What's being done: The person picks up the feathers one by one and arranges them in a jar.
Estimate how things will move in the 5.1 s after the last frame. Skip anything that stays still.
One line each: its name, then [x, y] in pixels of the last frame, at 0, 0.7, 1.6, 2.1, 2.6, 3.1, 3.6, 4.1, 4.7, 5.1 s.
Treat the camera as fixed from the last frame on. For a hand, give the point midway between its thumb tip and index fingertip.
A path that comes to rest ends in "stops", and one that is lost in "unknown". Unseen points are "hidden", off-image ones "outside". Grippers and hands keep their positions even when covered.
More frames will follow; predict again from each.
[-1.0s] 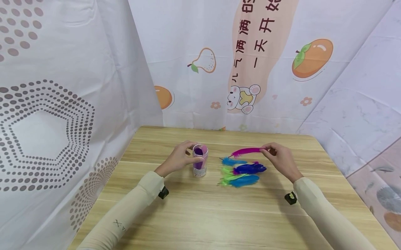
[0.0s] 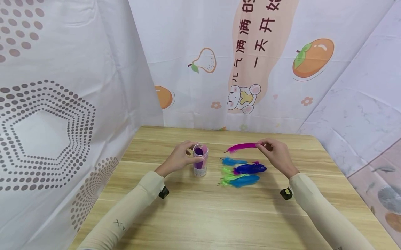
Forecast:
magenta feather: [241, 146] [237, 143] [229, 139] [222, 138] [216, 141] [210, 143] [205, 146] [200, 151] stops
right hand: [257, 146] [254, 142] [246, 138] [238, 136] [231, 138] [223, 140] [212, 143] [200, 147] [198, 148] [212, 145]

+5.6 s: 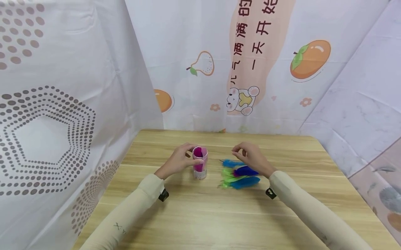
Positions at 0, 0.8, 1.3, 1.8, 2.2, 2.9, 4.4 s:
dark blue feather: [247, 172] [247, 172] [250, 169] [250, 169] [251, 171] [252, 167] [249, 157]
right hand: [232, 154] [253, 164] [259, 170] [260, 171] [262, 174] [263, 168] [261, 160]

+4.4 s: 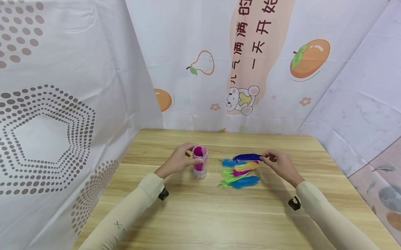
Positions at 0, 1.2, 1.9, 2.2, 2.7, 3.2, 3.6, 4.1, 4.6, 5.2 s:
dark blue feather: [247, 157] [241, 151] [237, 147] [235, 147] [229, 145] [224, 143] [219, 141] [215, 141] [210, 146] [204, 150]
right hand: [261, 159] [255, 153] [250, 149] [248, 148] [243, 146] [237, 144] [233, 142] [228, 141] [222, 143] [210, 146]

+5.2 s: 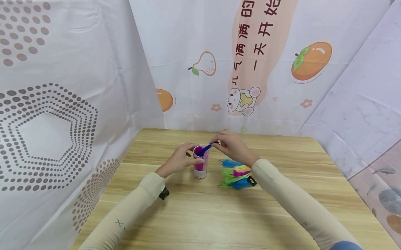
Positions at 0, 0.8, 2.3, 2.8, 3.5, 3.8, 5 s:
dark blue feather: [204, 150] [200, 156] [200, 160] stops
right hand: [210, 146] [197, 152] [238, 159] [246, 164] [253, 168] [253, 169] [257, 164]

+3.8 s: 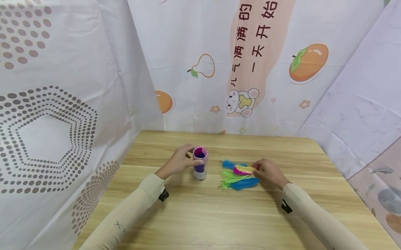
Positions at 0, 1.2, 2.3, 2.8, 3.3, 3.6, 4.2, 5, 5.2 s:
yellow feather: [246, 169] [247, 164] [248, 159] [246, 157] [242, 155] [240, 153] [233, 151] [226, 147] [226, 147]
magenta feather: [243, 172] [244, 168] [247, 165] [248, 163] [246, 161] [243, 162] [237, 159] [229, 156] [228, 156]
right hand: [253, 170] [256, 165] [258, 161] [256, 157] [254, 155] [251, 153] [245, 150] [237, 147] [236, 147]

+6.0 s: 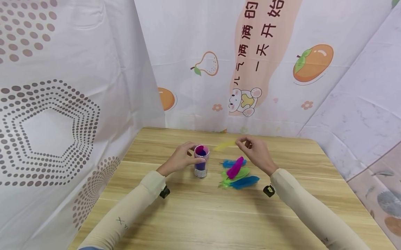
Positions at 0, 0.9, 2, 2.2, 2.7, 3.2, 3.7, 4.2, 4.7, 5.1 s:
yellow feather: [225, 145] [214, 144] [206, 150] [205, 152] [203, 154] [202, 164] stops
right hand: [235, 143] [224, 141] [213, 147] [210, 148] [205, 152] [201, 153] [209, 150] [224, 155] [236, 163] [245, 170]

